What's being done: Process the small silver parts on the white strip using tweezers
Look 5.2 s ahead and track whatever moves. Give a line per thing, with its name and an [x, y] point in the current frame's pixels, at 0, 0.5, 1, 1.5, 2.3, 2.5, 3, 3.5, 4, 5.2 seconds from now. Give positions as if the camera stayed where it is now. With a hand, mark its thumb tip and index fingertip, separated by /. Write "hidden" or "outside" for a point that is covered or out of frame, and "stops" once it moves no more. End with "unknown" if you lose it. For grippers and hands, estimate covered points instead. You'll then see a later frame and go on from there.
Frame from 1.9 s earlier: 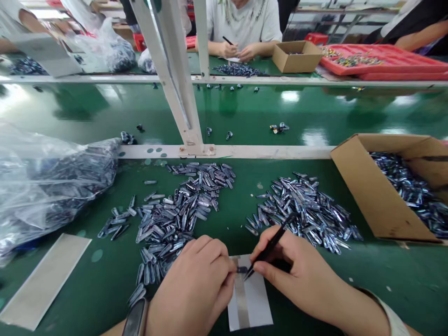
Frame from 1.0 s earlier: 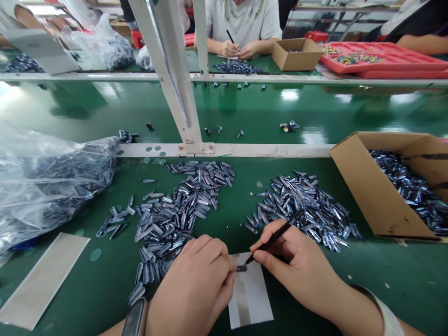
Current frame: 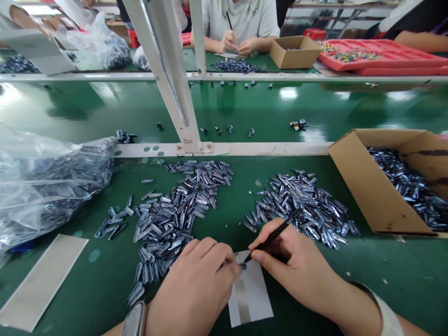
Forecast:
black tweezers: [271, 238] [275, 241] [323, 211] [277, 247] [270, 248] [268, 247] [266, 247] [265, 247] [271, 240] [275, 242]
small silver-blue part: [242, 266] [245, 264] [249, 227] stops
left hand: [223, 275]/[238, 277] [224, 270]/[237, 273] [192, 219]/[198, 224] [209, 254]/[233, 252] [224, 268]/[232, 277] [226, 266]/[234, 277] [225, 268]/[233, 280] [225, 268]/[232, 281] [223, 268]/[233, 280] [227, 273]/[235, 285]
right hand: [252, 251]/[254, 248] [259, 245]/[262, 243] [290, 215]/[298, 209] [260, 259]/[262, 252] [251, 269]/[253, 261] [251, 268]/[253, 262] [250, 267]/[252, 261] [250, 267]/[253, 261] [252, 249]/[259, 245] [257, 251]/[258, 249]

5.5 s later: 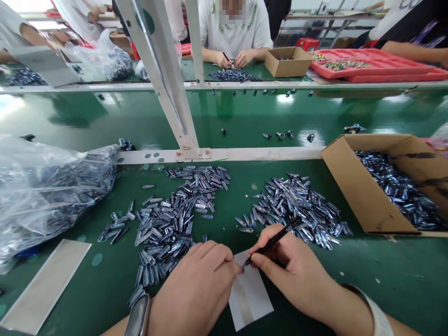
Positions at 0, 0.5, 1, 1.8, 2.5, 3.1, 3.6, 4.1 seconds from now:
black tweezers: [270, 244] [311, 219] [269, 250] [262, 254] [268, 245] [267, 245] stops
small silver-blue part: hidden [210, 222] [237, 277] [238, 277] [238, 276] [238, 276] [239, 277] [242, 276]
left hand: [225, 275]/[238, 278] [204, 221]/[207, 225] [229, 282]/[235, 286] [224, 278]/[226, 295] [222, 277]/[227, 295] [223, 276]/[228, 294] [225, 276]/[231, 290] [225, 284]/[232, 291]
right hand: [252, 253]/[254, 253] [282, 224]/[290, 218] [253, 270]/[255, 261] [249, 271]/[252, 260] [251, 255]/[261, 249] [250, 257]/[260, 250] [251, 258]/[258, 249] [257, 253]/[260, 251]

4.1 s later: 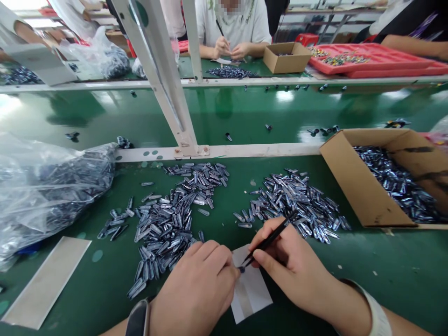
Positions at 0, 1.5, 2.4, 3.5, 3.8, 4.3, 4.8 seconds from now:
black tweezers: [269, 241] [265, 249] [267, 241] [274, 242] [282, 238] [287, 229] [270, 251]
small silver-blue part: hidden [238, 273] [238, 271] [242, 272] [243, 263] hidden hidden
left hand: [224, 277]/[231, 284] [224, 273]/[230, 282] [222, 273]/[229, 290] [224, 288]/[230, 286] [227, 278]/[237, 278] [198, 241]/[200, 250] [221, 275]/[230, 280]
right hand: [256, 246]/[259, 245] [254, 261]/[255, 255] [251, 251]/[258, 246] [256, 253]/[258, 249] [261, 246]/[263, 244] [270, 236]/[271, 233] [258, 266]/[258, 260]

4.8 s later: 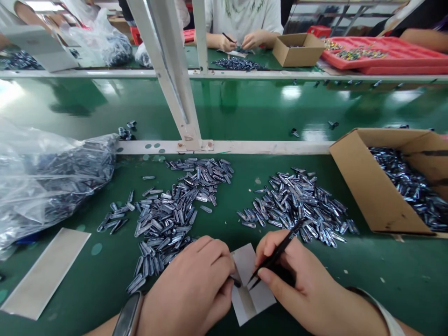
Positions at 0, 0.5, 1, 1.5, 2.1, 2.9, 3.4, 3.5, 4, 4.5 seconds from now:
black tweezers: [276, 254] [275, 255] [273, 250] [273, 245] [275, 244] [277, 245] [283, 245] [306, 233] [313, 229] [282, 257]
small white sheet with a beige adhesive strip: [250, 285] [250, 285] [250, 285] [250, 285] [250, 285] [250, 285] [250, 285] [249, 284] [238, 269] [238, 269]
small silver-blue part: [235, 282] [238, 273] [241, 273] [240, 272] [241, 272] [245, 272] [249, 271] [260, 249] hidden hidden
small silver-blue part: hidden hidden hidden hidden hidden hidden hidden hidden [200, 218] [232, 250]
left hand: [223, 276]/[232, 281] [223, 273]/[234, 282] [225, 273]/[233, 287] [225, 273]/[232, 286] [224, 274]/[232, 288] [227, 272]/[232, 287] [230, 285]/[238, 289] [244, 303]/[245, 291] [202, 232]/[218, 226] [222, 252]/[223, 258]
right hand: [263, 269]/[263, 262] [264, 268]/[263, 261] [259, 255]/[263, 252] [256, 254]/[263, 250] [257, 255]/[262, 251] [260, 255]/[264, 251] [266, 253]/[269, 252] [279, 237]/[286, 236] [290, 234]/[297, 228] [259, 272]/[264, 260]

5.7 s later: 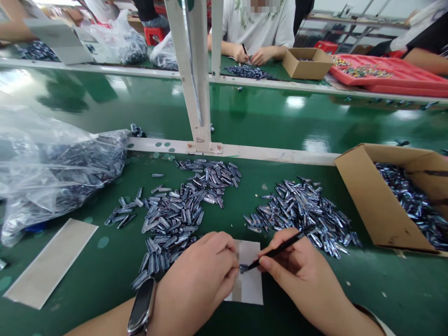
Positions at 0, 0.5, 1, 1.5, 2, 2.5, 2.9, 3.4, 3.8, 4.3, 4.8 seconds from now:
black tweezers: [281, 247] [283, 245] [284, 245] [287, 247] [354, 225] [283, 252] [283, 253] [283, 252] [280, 254] [276, 255] [274, 254]
small silver-blue part: hidden hidden hidden hidden hidden hidden hidden hidden [235, 256] [243, 264] [244, 266]
left hand: [229, 266]/[238, 278] [230, 266]/[238, 277] [230, 268]/[238, 279] [235, 273]/[239, 281] [207, 201]/[209, 204] [222, 241]/[229, 245] [218, 234]/[226, 226] [215, 225]/[219, 229] [221, 258]/[234, 265] [228, 264]/[234, 273] [229, 266]/[232, 276]
right hand: [260, 257]/[270, 251] [261, 250]/[274, 247] [261, 252]/[270, 248] [264, 257]/[272, 253] [311, 220]/[329, 218] [266, 260]/[269, 254] [266, 262]/[270, 256] [267, 261]/[269, 255] [264, 265]/[266, 259] [260, 269]/[262, 261] [260, 265]/[262, 259]

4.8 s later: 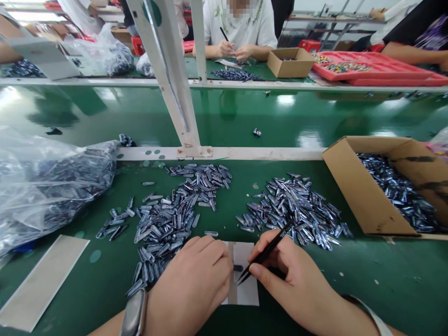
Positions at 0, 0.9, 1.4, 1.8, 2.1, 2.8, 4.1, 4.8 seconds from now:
black tweezers: [265, 253] [270, 245] [273, 244] [273, 243] [274, 243] [273, 245] [319, 228] [265, 255]
small silver-blue part: [211, 233] [211, 233] [211, 233] [211, 233] [211, 233] [211, 233] hidden [235, 268]
left hand: [223, 269]/[226, 279] [225, 275]/[230, 285] [227, 275]/[230, 284] [227, 276]/[230, 284] [226, 276]/[229, 285] [227, 274]/[229, 286] [211, 241]/[222, 232] [223, 266]/[224, 277]
right hand: [251, 265]/[254, 259] [255, 249]/[263, 246] [256, 252]/[263, 248] [256, 251]/[264, 248] [256, 251]/[264, 248] [255, 251]/[263, 248] [289, 229]/[302, 227] [250, 270]/[254, 262]

